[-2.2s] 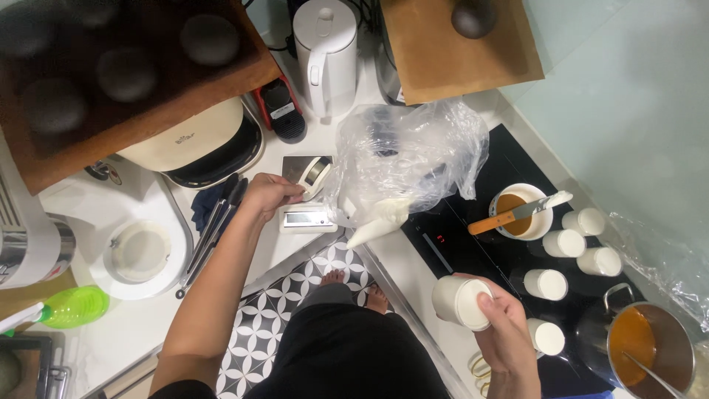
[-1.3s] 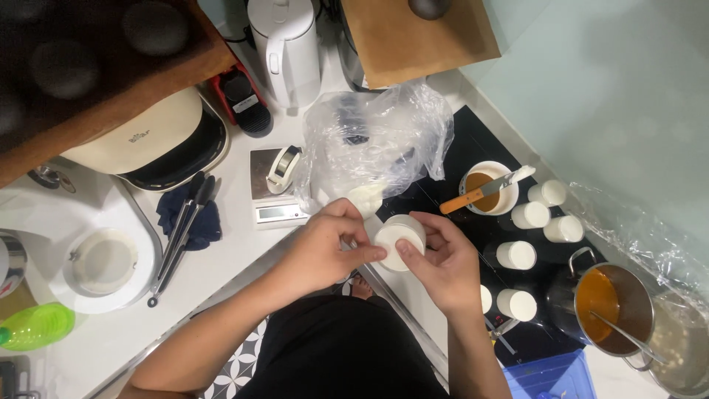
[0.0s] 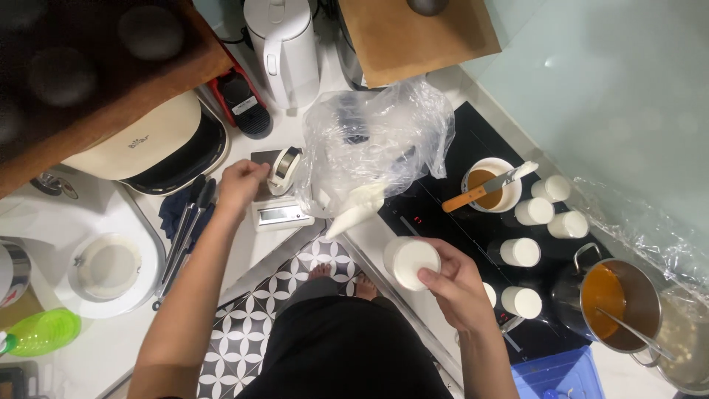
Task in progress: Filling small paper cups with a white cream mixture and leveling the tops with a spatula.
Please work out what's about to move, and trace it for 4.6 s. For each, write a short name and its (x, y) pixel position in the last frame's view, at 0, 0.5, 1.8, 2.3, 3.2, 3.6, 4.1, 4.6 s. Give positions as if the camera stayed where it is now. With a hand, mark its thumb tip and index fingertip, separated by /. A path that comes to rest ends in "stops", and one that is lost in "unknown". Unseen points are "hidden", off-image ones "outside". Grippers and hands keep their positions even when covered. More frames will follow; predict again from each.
small cup of white cream: (412, 263) (410, 266) (420, 296) (468, 258) (495, 231) stops
small cup of white cream: (521, 252) (521, 252) (521, 252) (521, 252) (528, 278) (515, 247) (523, 257) (527, 248)
left hand: (269, 166)/(265, 171) (276, 177)/(273, 180) (397, 292)/(373, 274) (475, 285)/(487, 251) (560, 296)/(589, 259) (519, 290)/(550, 250) (203, 209)/(191, 207) (166, 223)/(166, 217)
right hand: (421, 271)/(413, 241) (416, 275)/(412, 242) (445, 308)/(424, 269) (505, 270)/(524, 257) (543, 302)/(582, 246) (520, 266)/(558, 225) (510, 259)/(548, 248) (557, 253)/(558, 274)

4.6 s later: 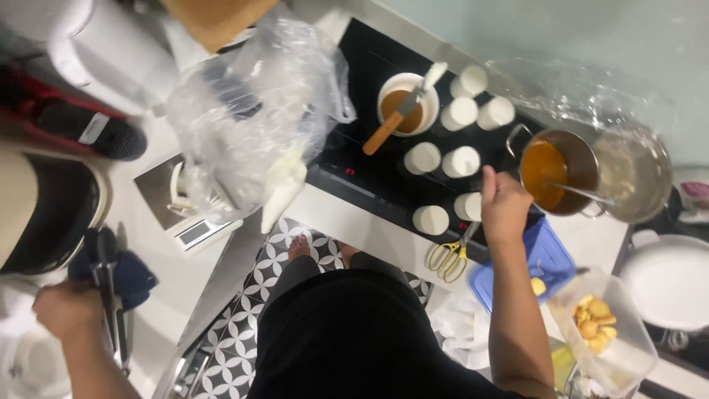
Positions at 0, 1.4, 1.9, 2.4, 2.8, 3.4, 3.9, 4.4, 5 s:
small cup of white cream: (431, 219) (431, 219) (431, 219) (407, 205) (415, 200) (405, 207) (387, 244) (381, 247) (376, 251)
clear plastic lid: hidden (372, 230) (360, 222) (351, 225) (344, 233) (368, 232) (385, 247) (379, 250) (375, 254)
left hand: (90, 292)/(87, 284) (367, 252)/(371, 240) (370, 247)/(358, 200) (365, 251)/(354, 213) (359, 256)/(347, 221) (377, 263)/(360, 200) (393, 282)/(385, 216) (388, 286)/(380, 218) (384, 293)/(381, 221)
right hand: (486, 169)/(492, 187) (372, 231)/(368, 238) (408, 227)/(427, 199) (397, 221)/(414, 190) (404, 215)/(421, 181) (395, 227)/(413, 183) (383, 272)/(395, 210) (374, 280)/(388, 216) (375, 283)/(387, 219)

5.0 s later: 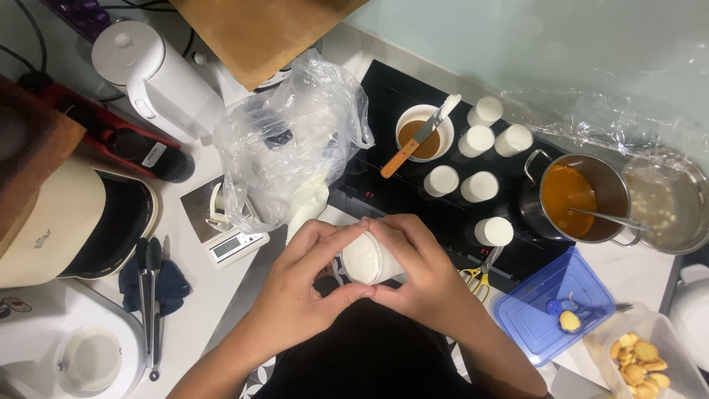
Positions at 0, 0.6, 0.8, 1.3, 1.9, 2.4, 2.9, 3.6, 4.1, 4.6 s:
small cup of white cream: (367, 257) (368, 263) (368, 263) (366, 253) (355, 227) (374, 229) (385, 232) (421, 231) (372, 237) (351, 243)
clear plastic lid: (361, 257) (362, 264) (363, 264) (362, 254) (356, 226) (382, 226) (393, 229) (430, 229) (377, 237) (357, 242)
left hand: (370, 294)/(366, 225) (372, 298)/(367, 230) (374, 296)/(367, 231) (372, 287)/(368, 225) (373, 242)/(327, 193) (214, 246)/(200, 234) (133, 290)/(132, 292) (189, 192)/(192, 200) (215, 216)/(211, 221) (216, 226)/(211, 230)
right hand: (363, 287)/(371, 224) (364, 293)/(369, 228) (363, 291)/(371, 228) (375, 250)/(367, 227) (369, 222)/(371, 215) (395, 219)/(396, 206) (404, 221)/(405, 213) (441, 222)/(439, 215) (384, 229)/(384, 217) (364, 235)/(363, 223)

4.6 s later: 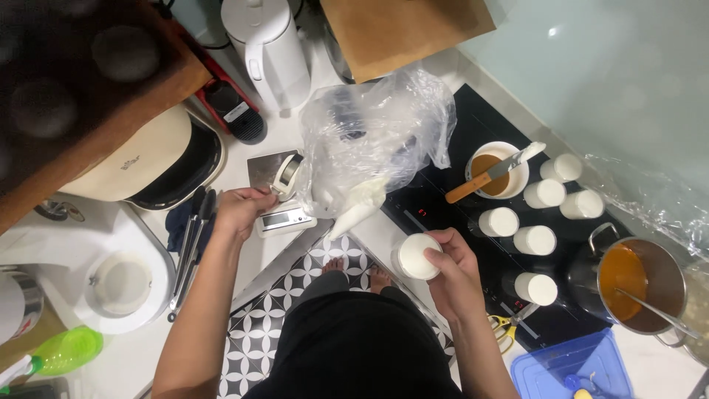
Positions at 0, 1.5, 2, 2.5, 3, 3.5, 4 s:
small cup of white cream: (418, 256) (389, 259) (408, 251) (396, 264) (391, 258) (383, 271) (404, 306)
clear plastic lid: (420, 256) (394, 259) (410, 251) (397, 264) (392, 258) (383, 273) (406, 308)
left hand: (273, 197)/(268, 199) (391, 296)/(389, 237) (284, 181)/(278, 183) (282, 183)/(277, 188) (268, 201)/(267, 201) (354, 266)/(344, 258) (375, 294)/(356, 275)
right hand: (429, 251)/(430, 239) (413, 240)/(393, 224) (414, 258)/(402, 237) (401, 274)/(393, 243) (398, 268)/(384, 239) (391, 284)/(380, 246) (422, 321)/(393, 278)

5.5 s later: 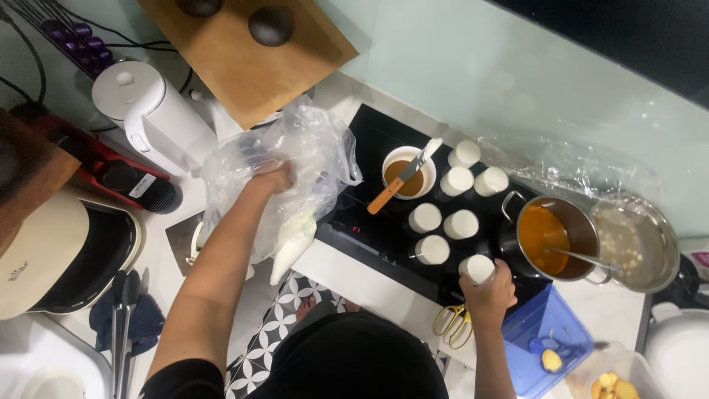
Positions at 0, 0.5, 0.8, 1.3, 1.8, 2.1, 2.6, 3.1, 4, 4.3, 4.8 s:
small cup of white cream: (477, 269) (493, 277) (476, 276) (419, 261) (384, 266) (383, 252) (372, 269) (342, 298) (372, 325) (374, 329) (388, 334)
clear plastic lid: hidden hidden hidden hidden hidden hidden (279, 364) (281, 328) (354, 309) (355, 311) (358, 318)
clear plastic bag: (279, 172) (279, 173) (246, 173) (229, 187) (233, 190) (248, 191) stops
left hand: (286, 182)/(284, 173) (285, 186)/(269, 146) (263, 171)/(255, 139) (234, 167)/(221, 153) (220, 161)/(203, 145) (236, 254)/(216, 232) (278, 372)/(284, 370) (289, 375)/(285, 290) (362, 348)/(353, 275) (361, 351)/(354, 274) (364, 355)/(365, 286)
right hand: (462, 277)/(496, 260) (476, 286)/(521, 269) (462, 289)/(512, 265) (416, 278)/(458, 243) (384, 287)/(415, 243) (380, 277)/(403, 235) (369, 297)/(380, 240) (353, 317)/(379, 232) (355, 338)/(393, 260) (358, 342)/(389, 266) (364, 346)/(386, 267)

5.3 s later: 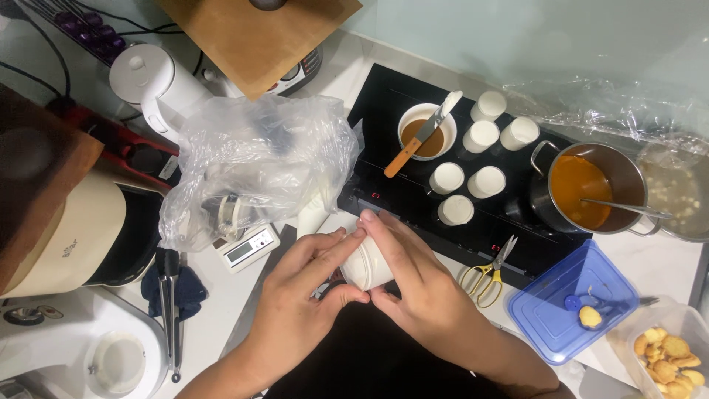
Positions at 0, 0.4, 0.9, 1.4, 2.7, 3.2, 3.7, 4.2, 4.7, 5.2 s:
small cup of white cream: (369, 262) (370, 247) (363, 241) (345, 291) (398, 254) (436, 265) (436, 265) (398, 253) (393, 256) (377, 248)
clear plastic lid: (358, 265) (361, 253) (357, 246) (344, 291) (400, 254) (437, 264) (438, 265) (399, 254) (394, 256) (378, 247)
left hand: (371, 297)/(362, 231) (364, 283)/(357, 229) (359, 283)/(352, 223) (354, 341)/(370, 289) (257, 245)/(251, 253) (263, 183)/(262, 172) (262, 180)/(254, 151) (214, 226)/(207, 213) (235, 222)/(229, 229) (227, 232)/(223, 237)
right hand: (369, 291)/(370, 213) (360, 290)/(375, 199) (359, 260)/(372, 190) (355, 302)/(319, 219) (408, 257)/(403, 195) (445, 269)/(451, 213) (444, 266)/(449, 218) (406, 258)/(399, 206) (399, 256)/(395, 207) (382, 244)/(378, 200)

